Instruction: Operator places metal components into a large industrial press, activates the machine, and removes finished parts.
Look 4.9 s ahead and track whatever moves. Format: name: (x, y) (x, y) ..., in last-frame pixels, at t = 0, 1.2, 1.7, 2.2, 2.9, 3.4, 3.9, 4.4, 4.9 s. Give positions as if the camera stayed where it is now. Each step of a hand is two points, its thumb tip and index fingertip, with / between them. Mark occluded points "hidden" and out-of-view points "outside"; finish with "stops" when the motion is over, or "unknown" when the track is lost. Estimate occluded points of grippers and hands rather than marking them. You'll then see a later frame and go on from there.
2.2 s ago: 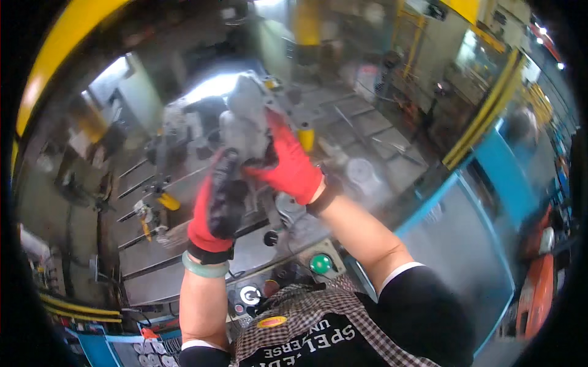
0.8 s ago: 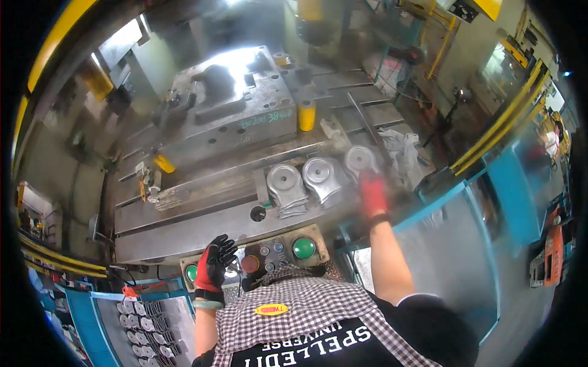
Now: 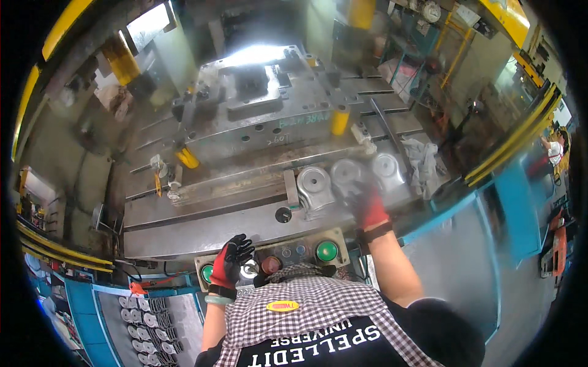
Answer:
round-ended metal bracket: (348, 176) (351, 176) (258, 72) (247, 78) (249, 82) (249, 82) (249, 82) (249, 82) (253, 78)
left hand: (233, 243)/(243, 236) (229, 242)/(240, 237) (214, 238)/(224, 231) (208, 243)/(218, 236) (229, 279)/(213, 270) (225, 277)/(213, 271) (223, 276)/(213, 270) (227, 184)/(223, 186) (271, 81)/(247, 62)
right hand: (370, 183)/(356, 180) (378, 181)/(359, 174) (289, 71)/(272, 66) (286, 78)/(261, 85) (339, 266)/(332, 252) (337, 261)/(330, 251) (339, 258)/(330, 250) (331, 260)/(329, 248) (345, 224)/(332, 223)

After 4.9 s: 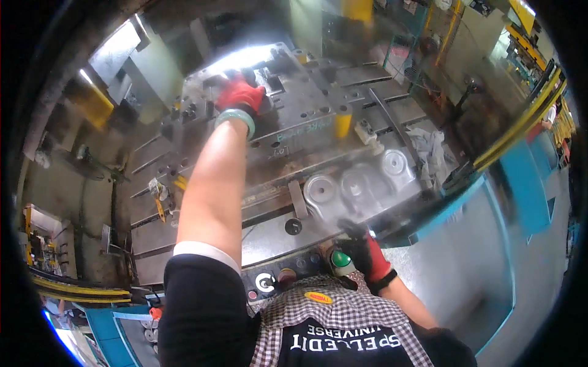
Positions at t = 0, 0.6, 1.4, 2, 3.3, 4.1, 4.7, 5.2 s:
round-ended metal bracket: (243, 84) (224, 208) (282, 217) (282, 217) (282, 217) (282, 217) (282, 217) hidden
round-ended metal bracket: hidden (329, 190) (245, 85) (242, 86) (242, 86) (242, 86) (203, 91) (276, 211)
left hand: (263, 85)/(234, 67) (212, 221)/(218, 205) (302, 234)/(287, 215) (237, 256)/(225, 251) (241, 290)/(232, 285) (237, 129)/(220, 117) (212, 91)/(213, 83) (290, 225)/(268, 209)
right hand: (358, 232)/(345, 230) (364, 193)/(337, 191) (278, 82)/(250, 76) (299, 179)/(286, 181) (342, 269)/(338, 256) (342, 261)/(339, 253) (371, 198)/(359, 197) (383, 194)/(368, 188)

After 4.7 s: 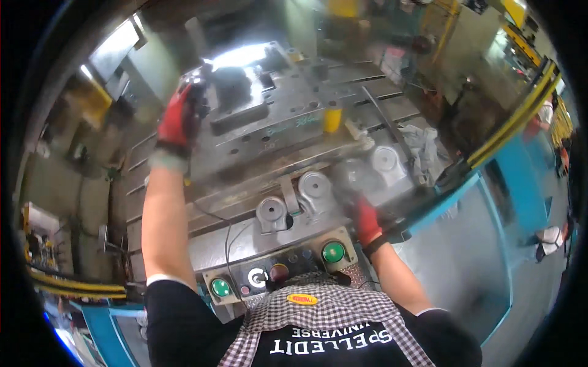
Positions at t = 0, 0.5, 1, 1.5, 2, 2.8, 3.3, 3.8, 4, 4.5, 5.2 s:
round-ended metal bracket: (195, 90) (267, 208) (272, 209) (271, 211) (271, 211) (271, 211) (271, 211) (271, 211) (271, 211) (271, 211) hidden
round-ended metal bracket: (354, 181) (353, 179) (277, 95) (237, 82) (234, 83) (234, 83) (234, 83) (234, 83) (237, 80) (192, 98) (264, 206)
left hand: (203, 90)/(204, 82) (281, 221)/(259, 205) (293, 228)/(274, 208) (223, 251)/(206, 241) (235, 290)/(222, 285) (238, 287)/(224, 282) (235, 287)/(223, 283) (237, 96)/(210, 81) (261, 85)/(232, 71) (182, 108)/(192, 101) (276, 223)/(257, 205)
right hand: (361, 194)/(349, 193) (372, 189)/(358, 183) (325, 109)/(292, 105) (237, 73)/(224, 77) (329, 256)/(328, 246) (337, 263)/(334, 251) (338, 264)/(334, 251) (339, 251)/(336, 244) (361, 232)/(357, 228) (404, 187)/(393, 181) (407, 165)/(389, 163)

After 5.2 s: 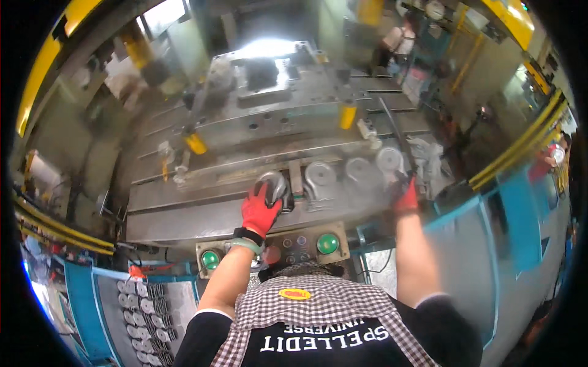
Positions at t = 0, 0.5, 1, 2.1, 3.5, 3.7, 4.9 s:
round-ended metal bracket: (390, 164) (389, 164) (407, 162) (266, 70) stops
left hand: (281, 203)/(266, 183) (290, 213)/(275, 190) (290, 212)/(276, 189) (214, 221)/(215, 216) (225, 270)/(213, 256) (225, 269)/(213, 257) (264, 81)/(247, 65)
right hand: (414, 175)/(397, 172) (408, 167)/(390, 161) (417, 183)/(408, 173) (297, 76)/(271, 79) (331, 263)/(329, 249) stops

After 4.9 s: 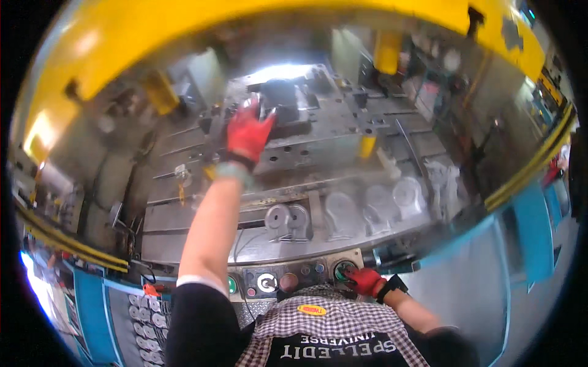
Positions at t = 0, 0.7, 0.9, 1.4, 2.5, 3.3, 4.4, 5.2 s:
round-ended metal bracket: (279, 96) (225, 145) (233, 207) (244, 230) stops
round-ended metal bracket: (379, 204) (377, 202) (377, 203) (359, 181) (273, 100) (273, 100) (273, 100) (213, 167)
left hand: (275, 114)/(256, 97) (219, 144)/(232, 134) (217, 216)/(228, 207) (262, 249)/(248, 231) (227, 280)/(222, 278) (241, 297)/(227, 283) (272, 111)/(250, 94) (191, 195)/(197, 180)
right hand: (347, 285)/(344, 272) (407, 198)/(387, 197) (406, 195)/(384, 196) (405, 190)/(374, 187) (329, 233)/(329, 233) (344, 285)/(342, 275) (347, 273)/(347, 270) (347, 226)/(361, 207)

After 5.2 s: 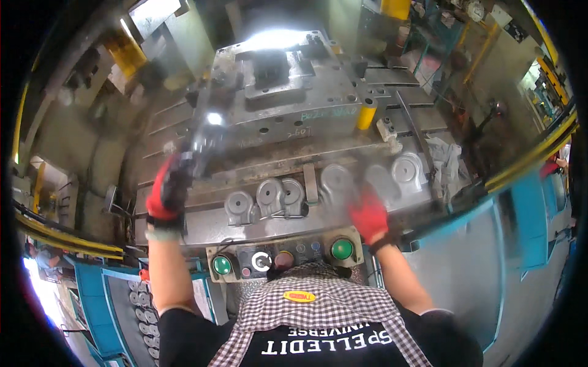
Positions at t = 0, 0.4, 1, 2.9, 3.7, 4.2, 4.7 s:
round-ended metal bracket: (270, 195) (270, 195) (274, 194) (296, 192) stops
round-ended metal bracket: (204, 139) (229, 206) (243, 203) (243, 203) (262, 200) stops
round-ended metal bracket: (337, 184) (341, 178) (348, 174) (276, 64) stops
left hand: (180, 171)/(188, 154) (240, 217)/(222, 200) (280, 211)/(264, 194) (297, 222)/(293, 207) (252, 204)/(243, 196) (222, 267)/(207, 263) (227, 263)/(207, 263)
right hand: (348, 203)/(363, 183) (325, 189)/(342, 166) (329, 183)/(344, 158) (289, 43)/(302, 41) (337, 132)/(333, 120) (346, 263)/(344, 252) (348, 262)/(345, 251)

